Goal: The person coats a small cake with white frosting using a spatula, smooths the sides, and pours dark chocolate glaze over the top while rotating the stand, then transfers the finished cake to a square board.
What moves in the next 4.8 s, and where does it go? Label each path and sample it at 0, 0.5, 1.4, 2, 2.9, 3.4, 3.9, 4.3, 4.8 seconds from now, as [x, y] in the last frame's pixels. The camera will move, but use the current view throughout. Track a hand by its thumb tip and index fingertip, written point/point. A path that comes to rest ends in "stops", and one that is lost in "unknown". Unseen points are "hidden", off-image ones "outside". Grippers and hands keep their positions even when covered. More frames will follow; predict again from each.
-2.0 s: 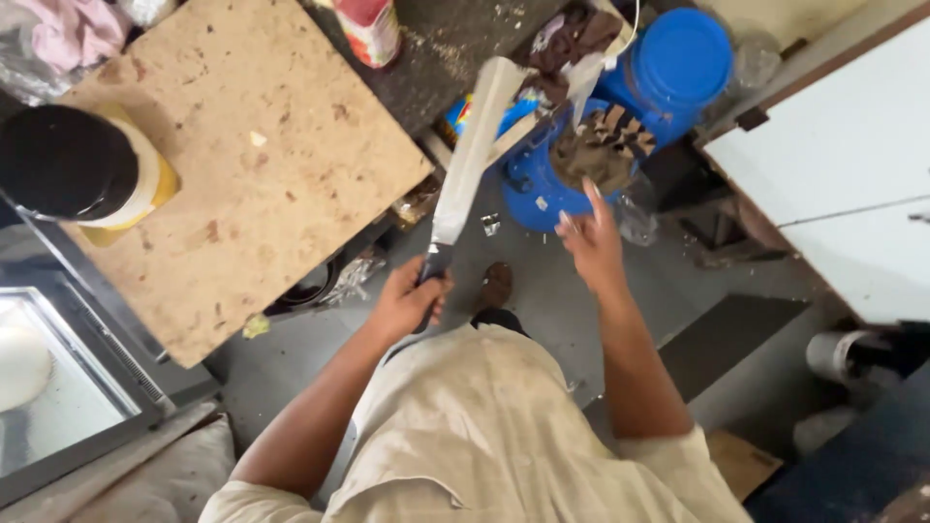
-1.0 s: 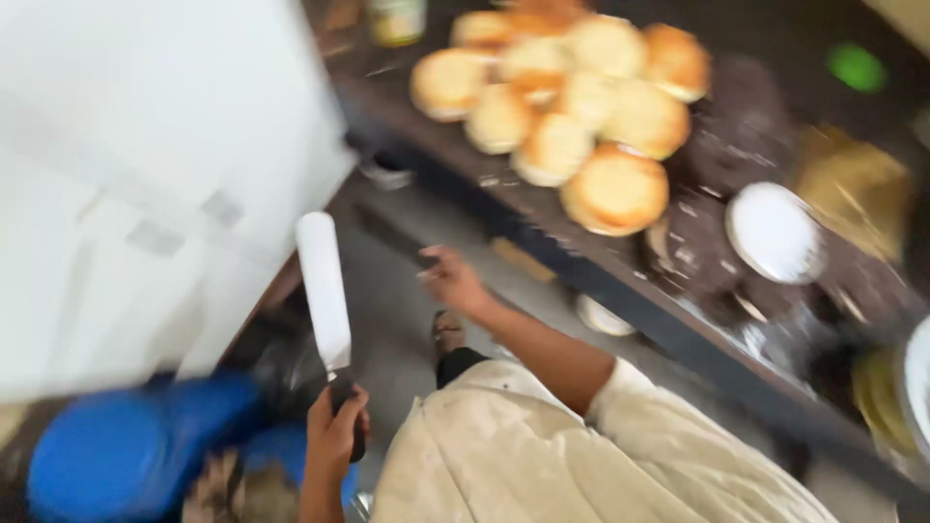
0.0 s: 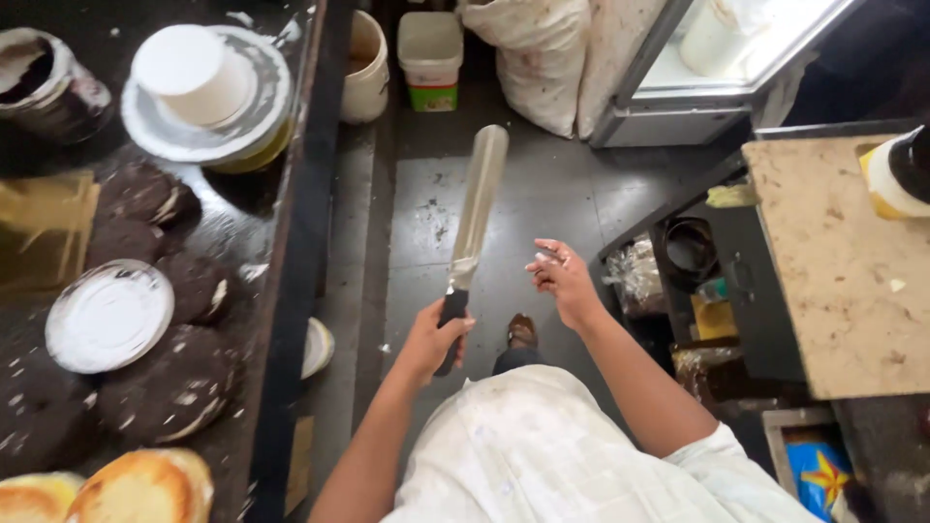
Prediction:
long metal icing spatula with black handle: [469, 247] [556, 128] outside outside outside outside outside outside outside
tub of dark chocolate glaze: [44, 84] [44, 84] [44, 84] [44, 84] [44, 84] [44, 84] [83, 96] [76, 69] outside
left hand: [465, 320]/[462, 322] [538, 191]/[534, 191] outside outside outside outside [87, 123]/[104, 132] [94, 96]/[81, 108] [85, 17]/[43, 21]
right hand: [533, 262]/[530, 246] [539, 156]/[534, 160] outside outside outside outside outside outside outside

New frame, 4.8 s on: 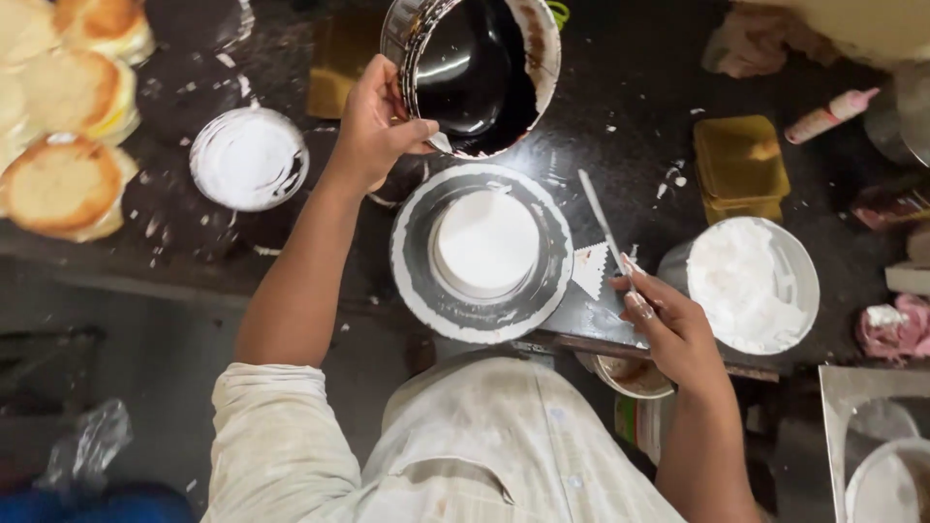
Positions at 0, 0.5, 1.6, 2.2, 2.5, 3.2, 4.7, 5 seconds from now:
long metal icing spatula with black handle: [622, 266] [586, 259] [572, 263] [565, 263] [554, 278] [540, 280] [546, 292] [545, 290]
tub of dark chocolate glaze: [472, 70] [451, 115] [467, 141] [462, 146] [456, 148] [519, 78] hidden hidden
round metal cake turntable: [481, 254] [481, 254] [481, 254] [481, 254] [481, 254] [481, 254] [458, 246] [458, 246]
small white frosted cake: [487, 243] [487, 243] [487, 243] [487, 243] [487, 243] [487, 243] [461, 239] [462, 239]
left hand: [434, 123]/[411, 88] [414, 190]/[377, 161] [418, 206]/[383, 176] [415, 200]/[377, 173] [417, 191]/[378, 172] [484, 63]/[475, 58] [364, 299]/[361, 293] [369, 299]/[368, 293]
right hand: [632, 299]/[625, 271] [592, 284]/[586, 259] [579, 294]/[580, 266] [574, 293]/[576, 267] [556, 301]/[558, 275] [554, 318]/[553, 290] [555, 317]/[544, 291] [554, 315]/[545, 292]

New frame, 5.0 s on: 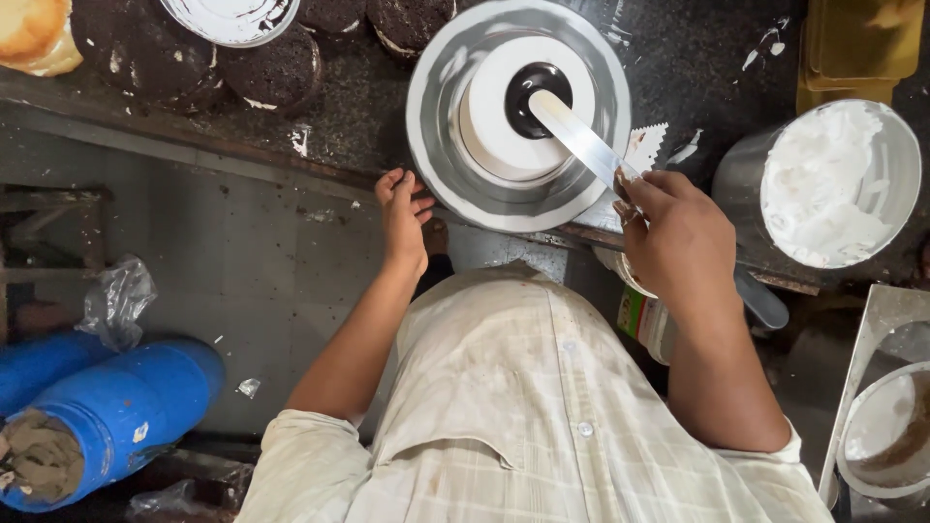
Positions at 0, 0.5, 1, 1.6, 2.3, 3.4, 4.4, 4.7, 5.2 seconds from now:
long metal icing spatula with black handle: [625, 180] [624, 183] [622, 182] [620, 186] [618, 192] [621, 197] [630, 203] stops
right hand: [630, 210]/[625, 182] [629, 213]/[623, 187] [627, 212]/[622, 187] [630, 220]/[621, 192] [631, 227]/[619, 196] [635, 236]/[623, 203] [638, 242]/[631, 209] stops

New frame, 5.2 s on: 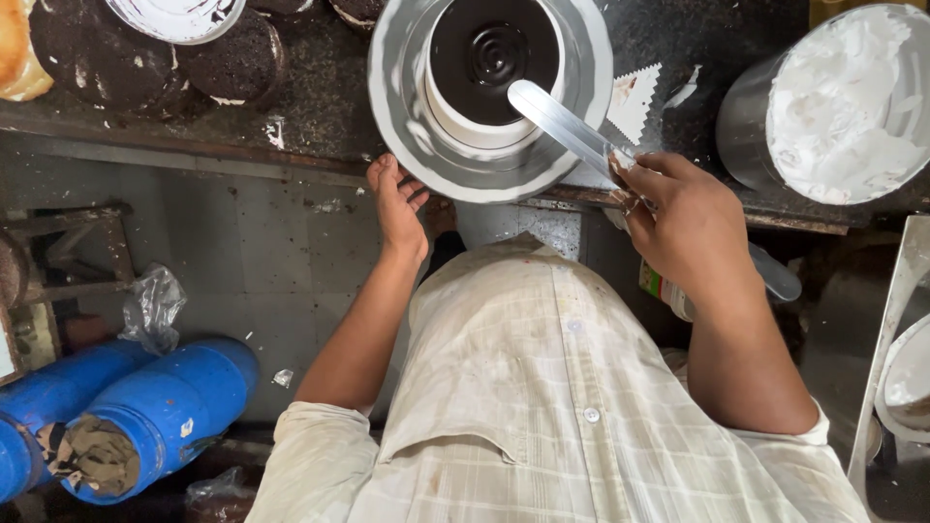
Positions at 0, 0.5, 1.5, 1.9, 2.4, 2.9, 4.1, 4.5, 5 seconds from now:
long metal icing spatula with black handle: [616, 163] [619, 165] [622, 172] [622, 172] [618, 174] [618, 178] outside outside hidden
left hand: [389, 161]/[394, 154] [390, 162]/[396, 155] [376, 161]/[395, 150] [379, 162]/[398, 152] [378, 163]/[398, 153] [379, 163]/[400, 154] [365, 129]/[376, 123] [356, 118]/[372, 113] [342, 162]/[329, 138]
right hand: [633, 205]/[620, 170] [633, 206]/[623, 172] [633, 213]/[625, 172] [632, 211]/[627, 173] [630, 210]/[623, 177] [629, 214]/[622, 181] outside outside outside

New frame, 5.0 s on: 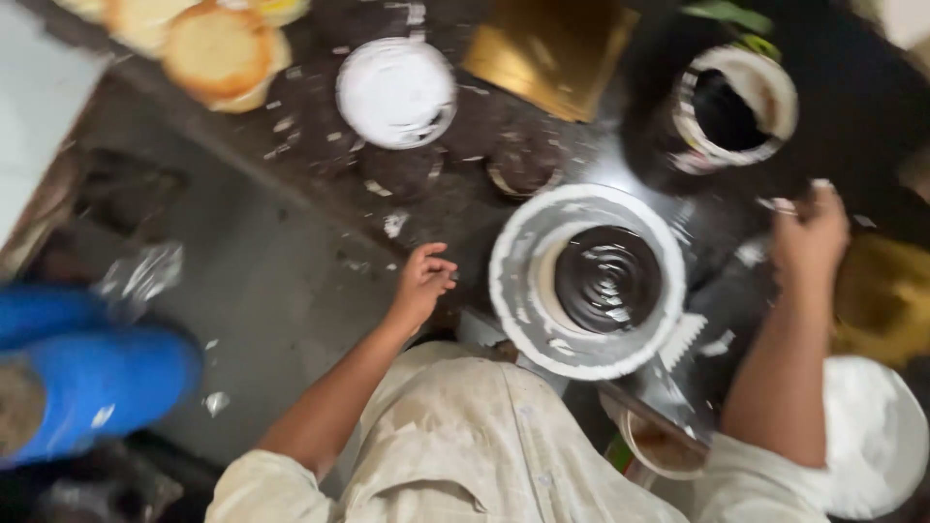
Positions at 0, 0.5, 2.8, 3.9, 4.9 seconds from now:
small white plastic tub of chocolate topping: hidden hidden outside outside [807, 284]
left hand: [444, 269]/[442, 245] [330, 213]/[326, 191] [244, 49]/[269, 38] [497, 473]/[511, 450] [774, 283]/[737, 263]
right hand: [778, 204]/[816, 181] [481, 127]/[460, 69] outside [494, 457]/[503, 447] [719, 480]/[721, 474]

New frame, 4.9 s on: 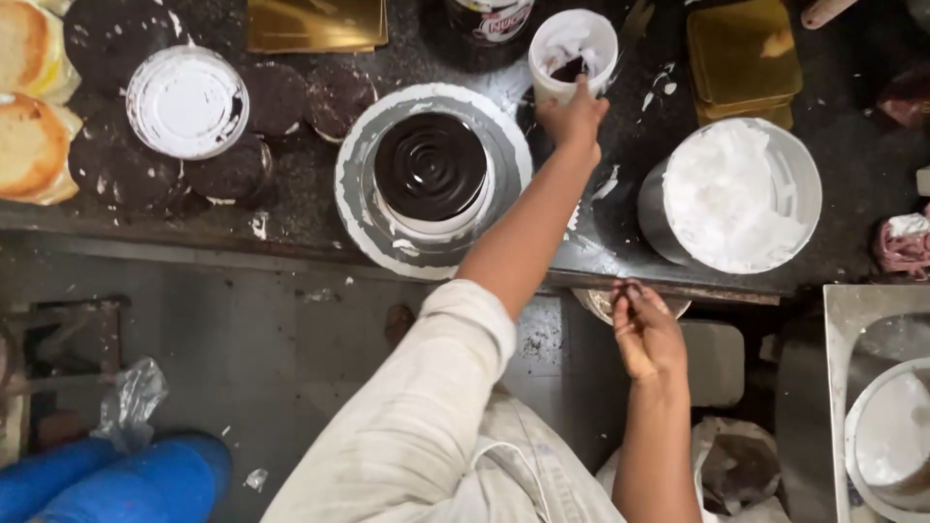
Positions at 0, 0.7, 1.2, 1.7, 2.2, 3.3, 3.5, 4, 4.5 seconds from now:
round metal cake turntable: [433, 182] [423, 175] [425, 174] [417, 164] [422, 163] [417, 172] [420, 179] [425, 183] [398, 194]
small white frosted cake: [432, 171] [423, 165] [424, 162] [413, 152] [421, 151] [412, 162] [416, 168] [419, 171] [389, 184]
small white plastic tub of chocolate topping: [573, 58] [503, 87] stops
left hand: [592, 86]/[563, 89] [357, 253]/[370, 255] [346, 244]/[355, 241] [335, 247]/[348, 246] [326, 243]/[338, 241] [314, 234]/[334, 233] [315, 232]/[331, 231] [310, 209]/[326, 209] [300, 234]/[307, 224]
right hand: [633, 289]/[633, 283] [543, 184]/[544, 177] [538, 199]/[540, 193] [524, 186]/[523, 174] [536, 179]/[541, 164] [539, 188]/[537, 172] [545, 186]/[541, 171] [514, 195]/[517, 175] [517, 88]/[519, 82]

